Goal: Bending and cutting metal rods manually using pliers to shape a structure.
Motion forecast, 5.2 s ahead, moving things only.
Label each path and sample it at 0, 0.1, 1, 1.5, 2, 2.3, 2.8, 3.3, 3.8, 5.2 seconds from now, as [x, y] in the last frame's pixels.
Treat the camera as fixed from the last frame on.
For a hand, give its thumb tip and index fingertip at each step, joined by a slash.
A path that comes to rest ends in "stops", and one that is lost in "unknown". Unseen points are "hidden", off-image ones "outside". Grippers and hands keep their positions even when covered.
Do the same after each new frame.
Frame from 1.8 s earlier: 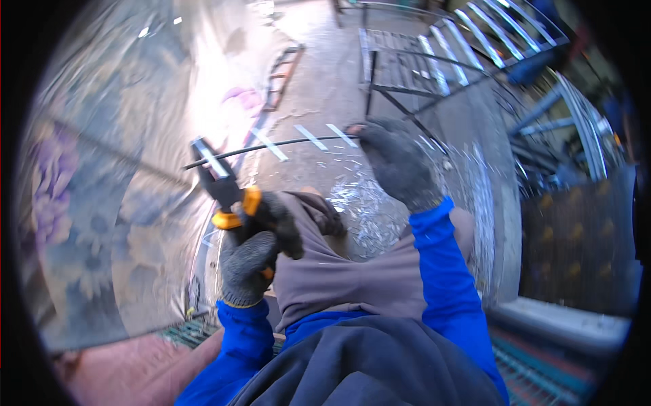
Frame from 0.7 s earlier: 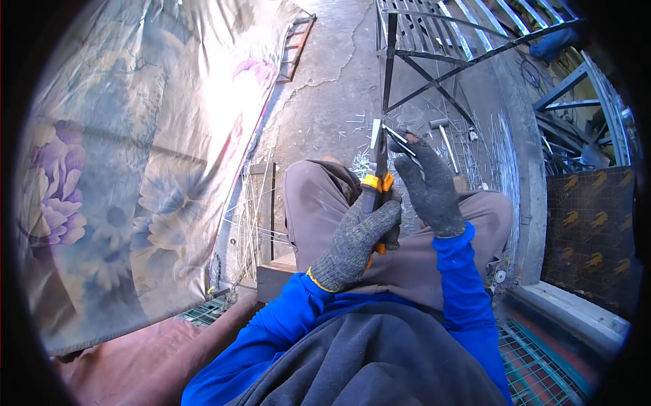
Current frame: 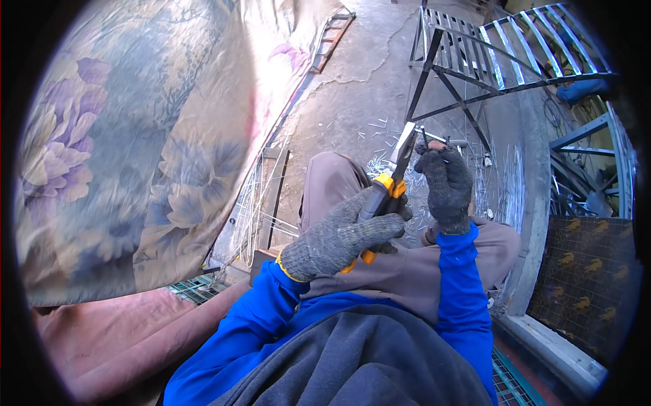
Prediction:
pliers with black and yellow handles: [389, 186] [389, 184] [398, 190] [398, 194] [368, 177] [408, 184] [417, 189] [416, 193] [417, 194] [410, 193]
thin metal rod with short cross pieces: [428, 145] [428, 145] [425, 153] [426, 159] [441, 152] [445, 156] [447, 160] [444, 165] [444, 164] [437, 161]
left hand: [400, 222]/[404, 202] [401, 217]/[407, 199] [400, 234]/[415, 214] [397, 237]/[409, 214] [376, 209]/[384, 190] [406, 219]/[415, 198] [413, 225]/[419, 211] [419, 225]/[423, 206] [419, 228]/[425, 205] [414, 232]/[419, 210]
right hand: [427, 159]/[424, 146] [426, 156]/[422, 147] [428, 155]/[421, 156] [424, 162]/[419, 159] [436, 160]/[438, 145] [443, 165]/[454, 141] [445, 164]/[454, 141] [443, 167]/[450, 143] [442, 167]/[449, 144] [447, 165]/[428, 168]

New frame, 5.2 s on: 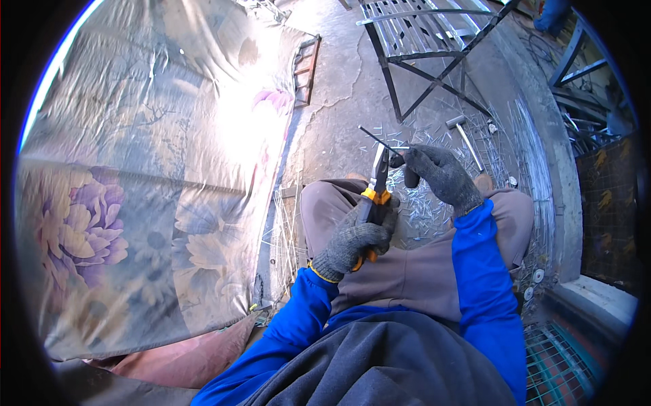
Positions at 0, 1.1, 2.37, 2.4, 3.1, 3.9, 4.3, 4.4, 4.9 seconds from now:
pliers with black and yellow handles: [375, 197] [366, 201] [394, 192] [395, 191] [399, 194] [396, 183] [389, 173] [388, 173] [373, 187]
thin metal rod with short cross pieces: [399, 154] [393, 157] [422, 140] [422, 140] [427, 141] [414, 143] [410, 135] [407, 132] [394, 145]
left hand: [386, 233]/[395, 209] [374, 240]/[384, 215] [395, 221]/[406, 198] [397, 222]/[408, 198] [401, 219]/[414, 207] [405, 215]/[411, 195] [397, 205]/[407, 185] [395, 204]/[406, 182] [387, 219]/[393, 201]
right hand: [407, 155]/[396, 164] [403, 155]/[395, 165] [454, 126]/[422, 113] [453, 126]/[423, 113] [454, 120]/[422, 127] [439, 131]/[427, 123] [421, 147]/[417, 148] [417, 145]/[415, 147] [402, 153]/[410, 151]

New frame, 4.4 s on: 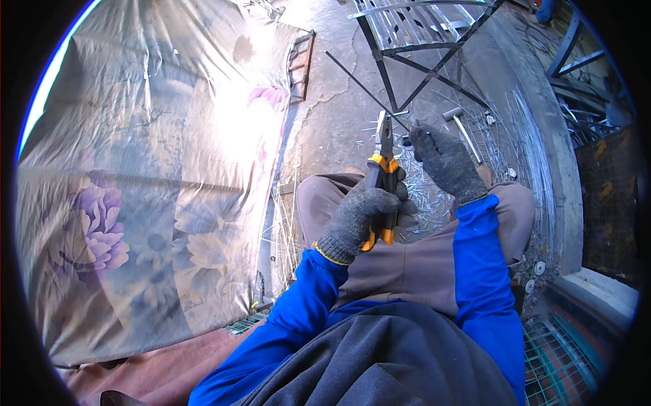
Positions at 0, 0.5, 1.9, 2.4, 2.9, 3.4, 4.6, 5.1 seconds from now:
pliers with black and yellow handles: [382, 166] [368, 181] [404, 179] [401, 177] [387, 176] [390, 174] [388, 175] [386, 178]
thin metal rod with short cross pieces: [402, 125] [388, 139] [420, 125] [416, 126] [407, 135] stops
left hand: [390, 198]/[401, 176] [382, 214]/[389, 195] [411, 212]/[419, 184] [409, 211]/[414, 185] [397, 209]/[406, 183] [397, 208]/[408, 177] [402, 193]/[406, 182] [396, 207]/[402, 194]
right hand: [412, 137]/[411, 139] [396, 146]/[405, 144] [448, 119]/[420, 110] [436, 123]/[416, 113] [419, 149]/[418, 137] [422, 145]/[420, 132] [420, 144]/[418, 133] [420, 144]/[423, 138]

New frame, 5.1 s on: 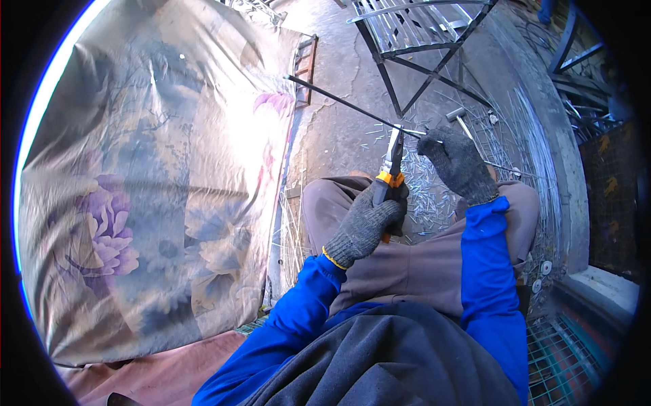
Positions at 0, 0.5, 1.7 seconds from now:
pliers with black and yellow handles: [389, 180] [377, 180] [396, 168]
thin metal rod with short cross pieces: [412, 134] [411, 141] [414, 119]
left hand: [398, 209]/[404, 196] [388, 210]/[395, 196] [402, 196]/[411, 175]
right hand: [421, 145]/[424, 140] [417, 144]/[425, 144] [420, 133]/[421, 105]

